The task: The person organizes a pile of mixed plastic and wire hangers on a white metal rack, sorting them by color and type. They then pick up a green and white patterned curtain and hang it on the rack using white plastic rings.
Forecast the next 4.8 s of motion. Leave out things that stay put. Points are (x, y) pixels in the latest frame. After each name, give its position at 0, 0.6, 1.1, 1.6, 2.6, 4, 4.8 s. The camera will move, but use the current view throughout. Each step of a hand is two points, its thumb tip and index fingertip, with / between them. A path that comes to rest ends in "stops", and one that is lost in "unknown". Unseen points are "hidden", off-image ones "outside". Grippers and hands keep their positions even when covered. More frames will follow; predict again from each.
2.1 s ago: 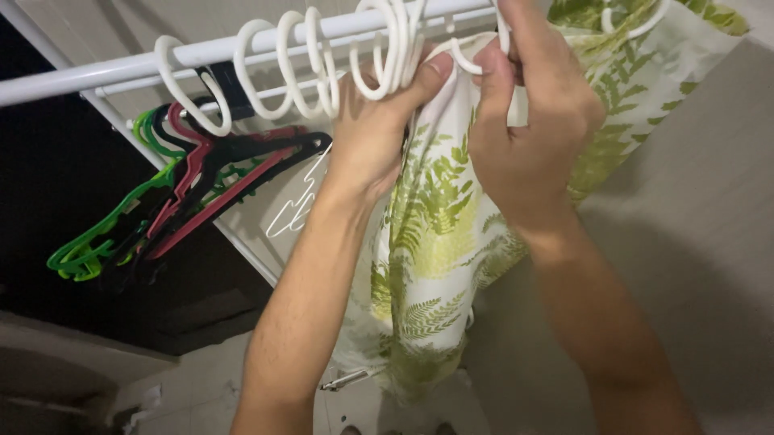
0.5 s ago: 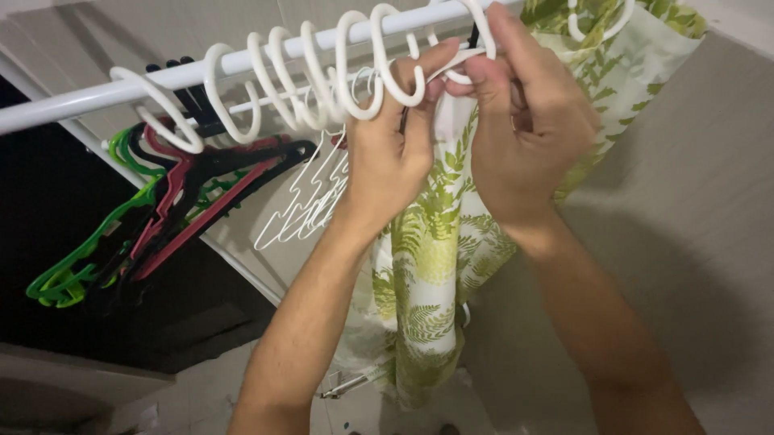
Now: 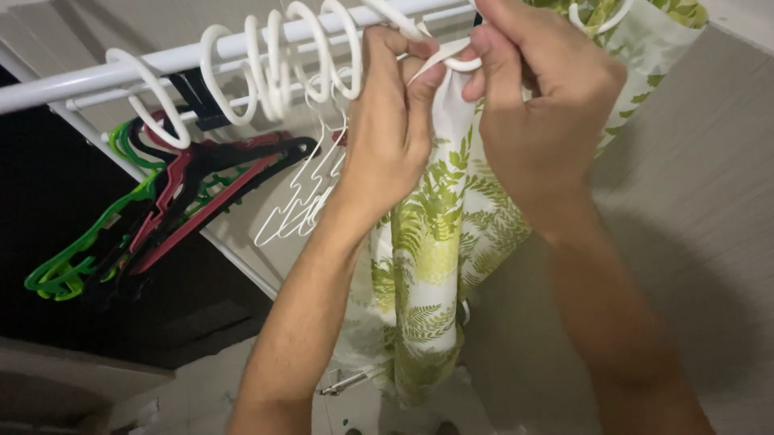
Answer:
green and white leaf-patterned curtain: (445, 224) (451, 230) (465, 221) (507, 211) (475, 215) (456, 221) (468, 227)
white plastic curtain ring: (462, 31) (480, 39) (530, 20) (628, 2) outside stops
white plastic curtain ring: (397, 17) (397, 17) (397, 17) (397, 17) (397, 17) (457, 25) (449, 25)
left hand: (431, 60)/(426, 33) (449, 89)/(443, 57) (481, 77)/(486, 47) (504, 81)/(506, 73) (405, 134)/(405, 133) (425, 64)/(420, 54) (424, 85)/(415, 50)
right hand: (489, 31)/outside (459, 47)/outside (522, 52)/(543, 24) (599, 21)/(638, 5) (516, 51)/(495, 49) (494, 62)/outside (460, 75)/outside

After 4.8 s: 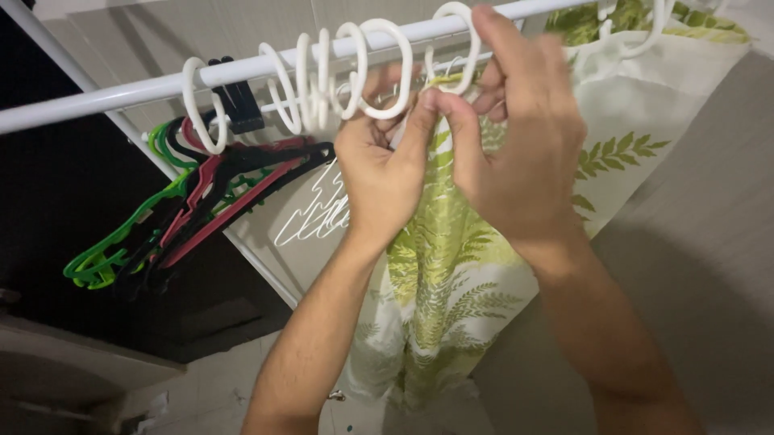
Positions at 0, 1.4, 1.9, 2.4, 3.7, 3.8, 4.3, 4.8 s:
green and white leaf-patterned curtain: (466, 236) (505, 242) (490, 241) (470, 239) (452, 237) (454, 237) (458, 242) (458, 231)
white plastic curtain ring: (452, 48) (579, 28) stops
white plastic curtain ring: (385, 68) (385, 68) (385, 68) (385, 68) (438, 55) (442, 55) (441, 61) (440, 53)
left hand: (429, 101)/(422, 69) (495, 114)/(494, 104) (439, 144)/(439, 136) (391, 139)/(388, 133) (391, 123)/(395, 101) (398, 112)/(402, 97) (431, 101)/(432, 86) (430, 100)/(431, 78)
right hand: (461, 94)/(481, 13) (519, 94)/(500, 72) (502, 88)/(490, 86) (458, 90)/(435, 68) (455, 79)/(472, 45) (461, 74)/(484, 38) (475, 70)/(487, 45) (480, 64)/(477, 36)

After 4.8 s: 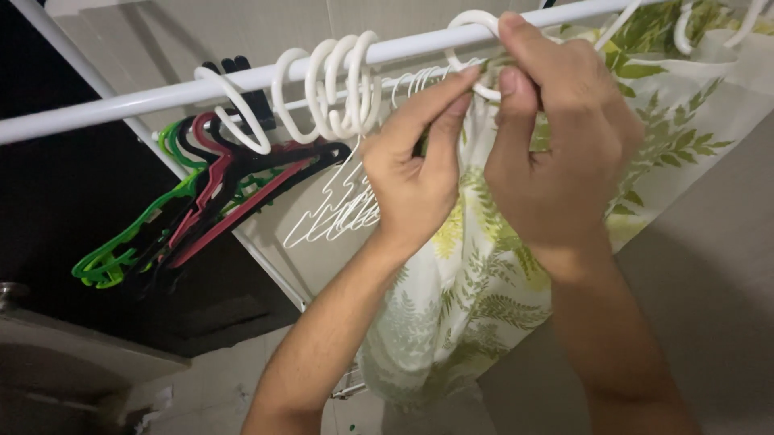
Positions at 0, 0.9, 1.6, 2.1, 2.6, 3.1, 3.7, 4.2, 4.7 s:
green and white leaf-patterned curtain: (484, 236) (474, 235) (473, 253) (495, 239) (518, 221) (487, 255) (471, 237) (465, 265) (457, 246)
white plastic curtain ring: (481, 54) (461, 64) (449, 62) (537, 46) (613, 29) (563, 50) stops
white plastic curtain ring: (365, 82) (365, 82) (365, 82) (365, 82) (365, 82) (365, 82) (365, 82) (376, 87) (432, 66)
left hand: (458, 101)/(461, 79) (445, 105)/(451, 94) (426, 119)/(415, 87) (501, 96)/(511, 60) (487, 113)/(491, 99) (445, 130)/(447, 109) (375, 154)/(375, 146) (376, 139)/(378, 120) (402, 129)/(405, 120)
right hand: (516, 67)/(520, 39) (490, 87)/(494, 55) (464, 114)/(498, 78) (541, 82)/(552, 17) (610, 63)/(623, 10) (470, 122)/(450, 91) (499, 77)/(474, 79) (385, 137)/(397, 91) (461, 82)/(470, 68)

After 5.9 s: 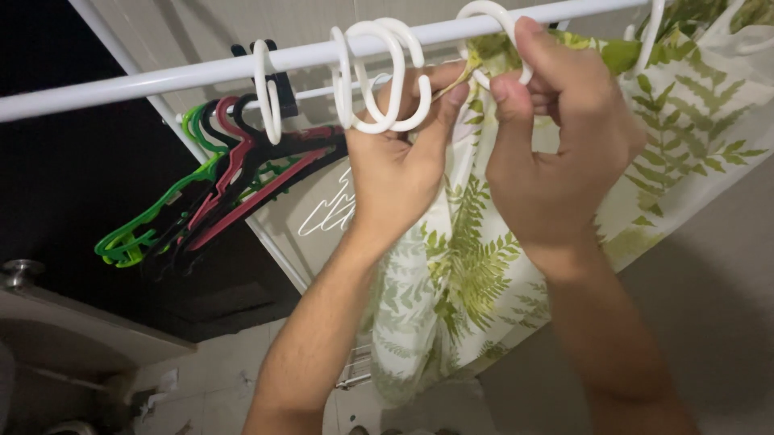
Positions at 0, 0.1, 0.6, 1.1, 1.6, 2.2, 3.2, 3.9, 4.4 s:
green and white leaf-patterned curtain: (490, 236) (490, 235) (488, 247) (497, 230) (525, 216) (498, 250) (488, 263) (470, 239) (476, 242)
white plastic curtain ring: (497, 46) (497, 48) (485, 57) (532, 44) (654, 37) (646, 48) stops
white plastic curtain ring: (402, 75) (402, 75) (402, 75) (402, 75) (402, 75) (402, 75) (414, 70) (456, 67) (451, 48)
left hand: (458, 92)/(457, 80) (458, 96)/(460, 80) (443, 114)/(454, 75) (477, 96)/(483, 78) (470, 124)/(472, 107) (450, 124)/(449, 114) (400, 133)/(401, 105) (414, 128)/(415, 110) (411, 118)/(403, 92)
right hand: (507, 77)/(528, 45) (505, 73)/(527, 48) (477, 103)/(497, 86) (506, 70)/(531, 11) (626, 65)/(667, 4) (466, 119)/(451, 100) (416, 115)/(438, 96) (472, 103)/(470, 75) (484, 72)/(475, 56)

